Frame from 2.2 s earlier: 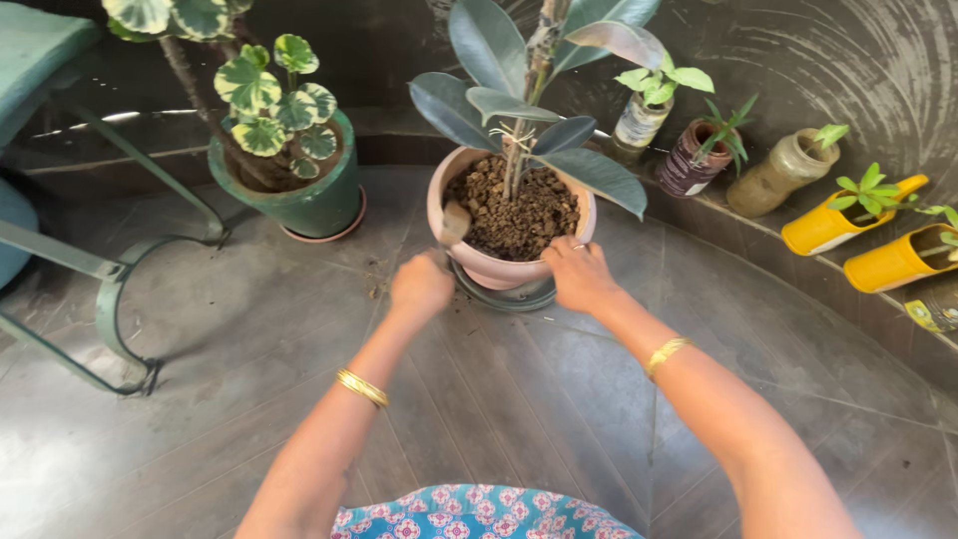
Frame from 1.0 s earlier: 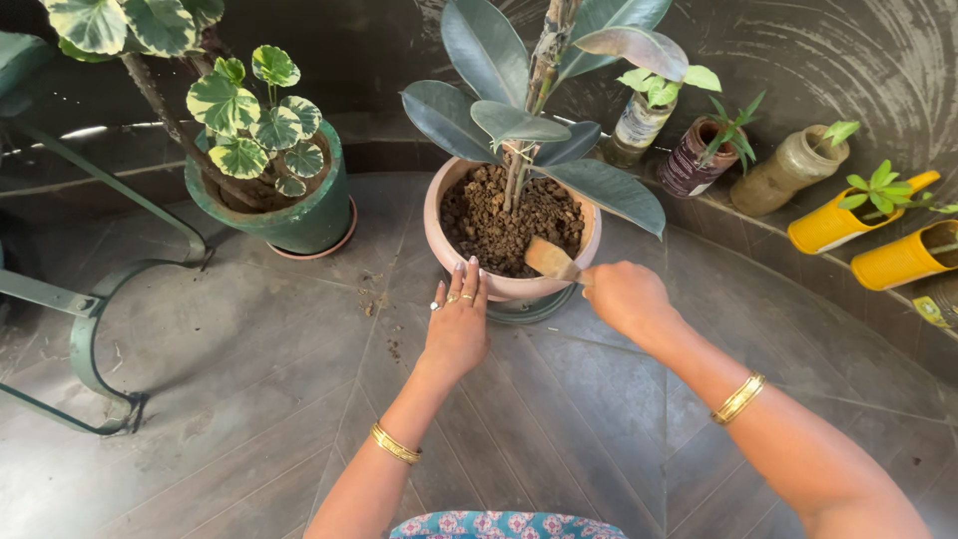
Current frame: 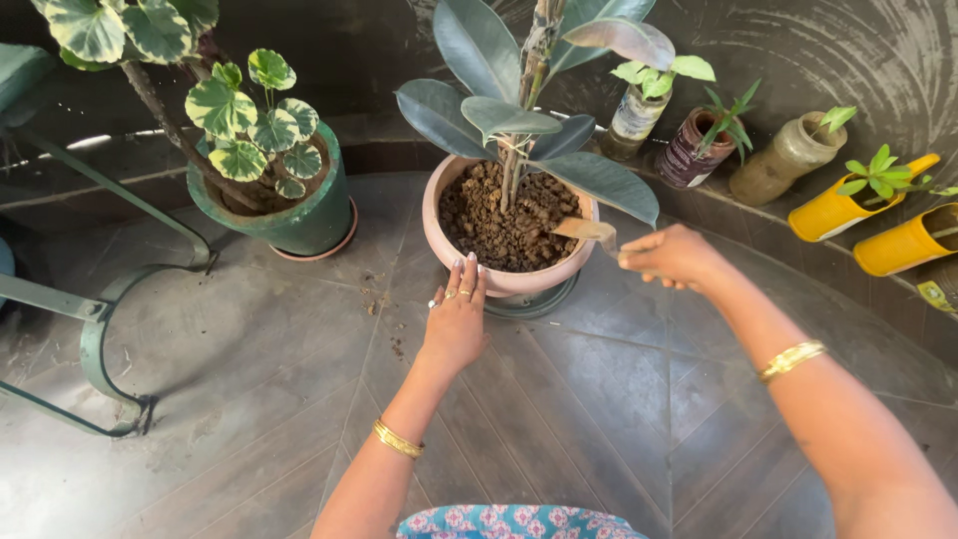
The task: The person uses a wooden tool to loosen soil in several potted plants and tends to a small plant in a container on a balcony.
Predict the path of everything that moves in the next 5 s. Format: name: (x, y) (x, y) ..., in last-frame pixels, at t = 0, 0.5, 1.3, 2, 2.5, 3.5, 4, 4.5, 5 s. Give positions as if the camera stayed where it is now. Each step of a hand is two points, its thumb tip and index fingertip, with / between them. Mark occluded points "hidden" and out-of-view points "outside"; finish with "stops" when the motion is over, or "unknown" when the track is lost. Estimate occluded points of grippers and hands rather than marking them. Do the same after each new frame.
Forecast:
small hand trowel with wooden handle: (602, 234) (570, 253) hidden hidden hidden (580, 195) (582, 214) (573, 250) (596, 236)
right hand: (622, 262)/(625, 254) (586, 292)/(591, 293) (580, 214)/(577, 184) (566, 203)/(568, 175) (586, 212)/(585, 187) (584, 219)/(590, 219) (601, 253)/(612, 246) (578, 286)/(581, 275) (611, 282)/(612, 277)

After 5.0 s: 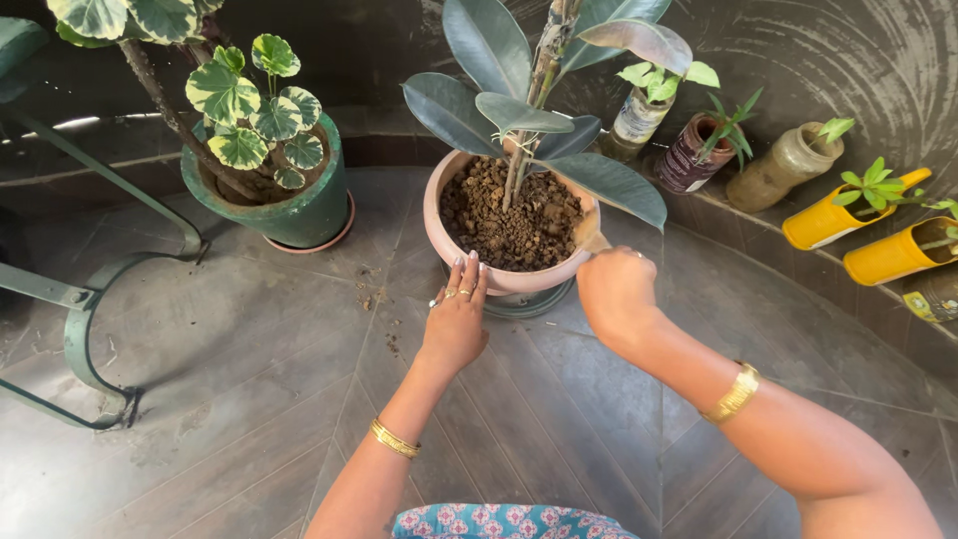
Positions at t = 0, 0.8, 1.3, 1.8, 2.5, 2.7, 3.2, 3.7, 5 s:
small hand trowel with wooden handle: (593, 240) (591, 230) (577, 243) (596, 253) (576, 260) (576, 258) (578, 242) (564, 268) (570, 273)
right hand: (606, 286)/(607, 281) (631, 275)/(621, 245) (602, 276)/(605, 279) (626, 279)/(636, 275) (584, 291)/(603, 288) (583, 291)/(598, 286) (600, 293)/(602, 261) (579, 296)/(600, 293) (587, 296)/(589, 289)

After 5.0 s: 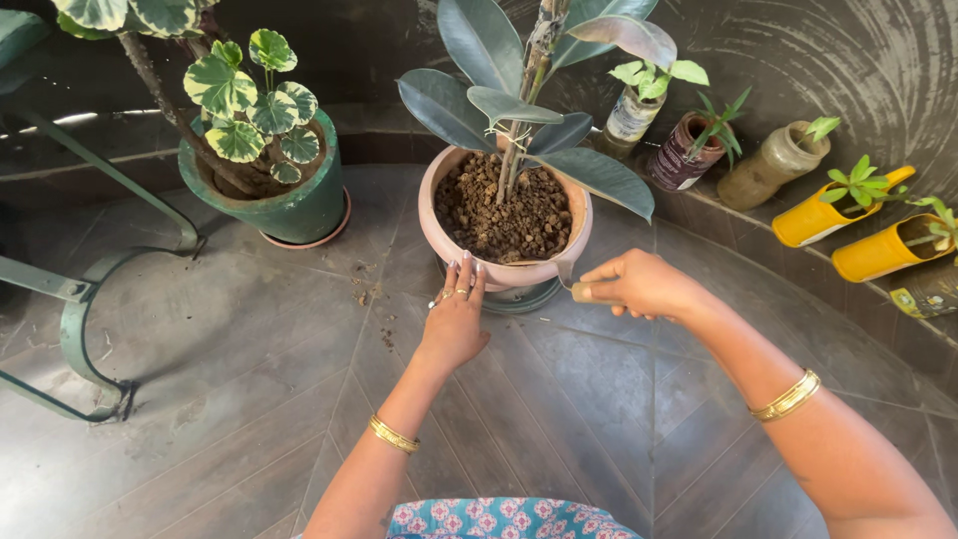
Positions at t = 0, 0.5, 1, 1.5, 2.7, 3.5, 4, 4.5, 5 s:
small hand trowel with wooden handle: (563, 269) (530, 270) (562, 253) (528, 270) (553, 265) (541, 268) (543, 266) (573, 246) (564, 258)
right hand: (579, 293)/(581, 285) (540, 304)/(538, 303) (579, 298)/(581, 274) (544, 304)/(550, 311) (561, 298)/(568, 285) (549, 293)/(562, 299) (557, 294)/(558, 298) (597, 295)/(602, 270) (585, 290)/(597, 279)

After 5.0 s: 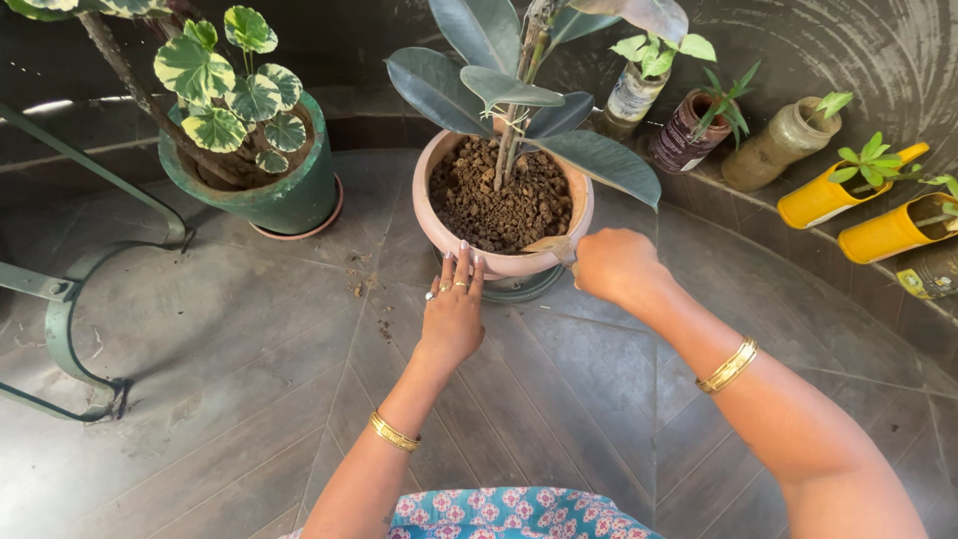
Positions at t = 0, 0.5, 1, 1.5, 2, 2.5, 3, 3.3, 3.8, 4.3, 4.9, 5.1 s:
small hand trowel with wooden handle: (561, 249) (566, 259) (577, 250) (574, 242) (579, 246) (579, 258) (561, 257) (563, 260) (577, 249) stops
left hand: (469, 320)/(475, 259) (469, 320)/(476, 259) (475, 323)/(480, 257) (474, 319)/(479, 256) (479, 329)/(480, 258) (476, 321)/(474, 256) (475, 322)/(475, 257) (476, 326)/(480, 258) (477, 326)/(481, 258) (479, 328)/(477, 261) (484, 336)/(478, 262) (484, 335)/(477, 262)
right hand: (583, 282)/(596, 270) (575, 302)/(588, 292) (594, 289)/(605, 282) (589, 286)/(605, 283) (589, 285)/(593, 268) (599, 293)/(598, 279) (576, 289)/(578, 282) (579, 297)/(581, 284) (597, 282)/(599, 266) (580, 292)/(601, 290) (586, 308)/(590, 272) (604, 297)/(602, 259)

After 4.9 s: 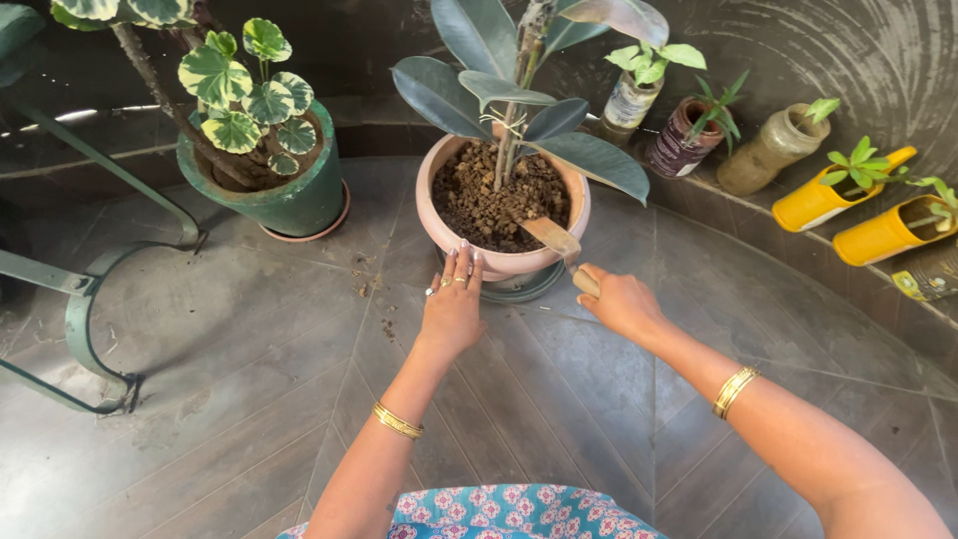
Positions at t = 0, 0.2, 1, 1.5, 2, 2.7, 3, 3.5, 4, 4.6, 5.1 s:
small hand trowel with wooden handle: (567, 247) (568, 243) (574, 230) (581, 216) (580, 226) (578, 232) (569, 234) (559, 239) (565, 242) (561, 253) (559, 257)
right hand: (580, 299)/(584, 266) (597, 289)/(596, 254) (597, 273)/(591, 244) (619, 250)/(611, 214) (605, 266)/(602, 241) (609, 269)/(609, 252) (590, 268)/(593, 259) (578, 269)/(586, 262) (572, 270)/(576, 273) (573, 288)/(585, 281) (571, 284)/(581, 276)

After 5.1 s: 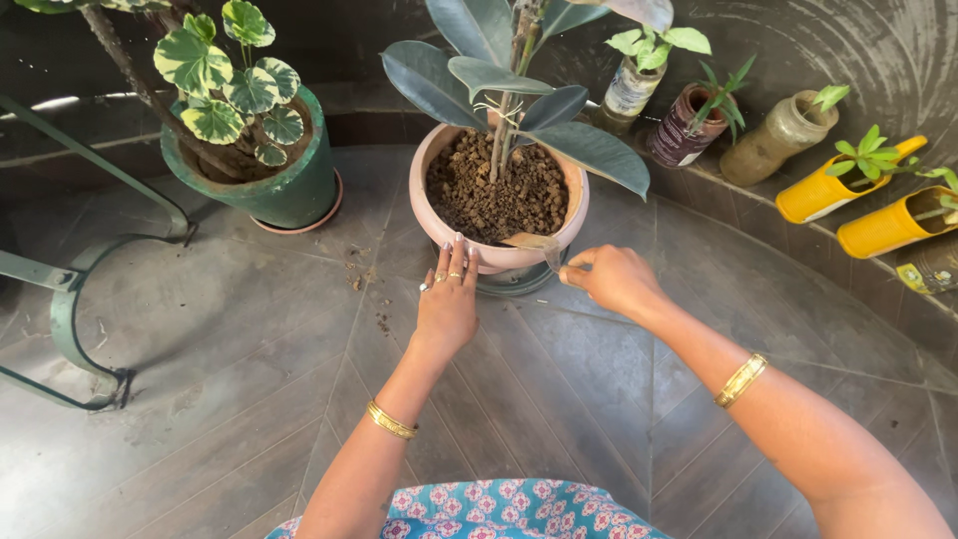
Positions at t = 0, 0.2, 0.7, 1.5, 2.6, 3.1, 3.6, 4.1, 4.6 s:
small hand trowel with wooden handle: (549, 249) (548, 249) (540, 250) (517, 252) (531, 248) (532, 247) (538, 248) (528, 254) (537, 209)
left hand: (462, 303)/(469, 248) (463, 309)/(468, 249) (467, 318)/(468, 253) (467, 307)/(469, 251) (466, 312)/(466, 247) stops
right hand: (561, 276)/(571, 268) (559, 277)/(571, 268) (549, 297)/(554, 272) (520, 292)/(525, 270) (541, 276)/(549, 275) (545, 275)/(553, 267) (546, 291)/(547, 275) (539, 294)/(547, 285) (543, 260)/(543, 249)

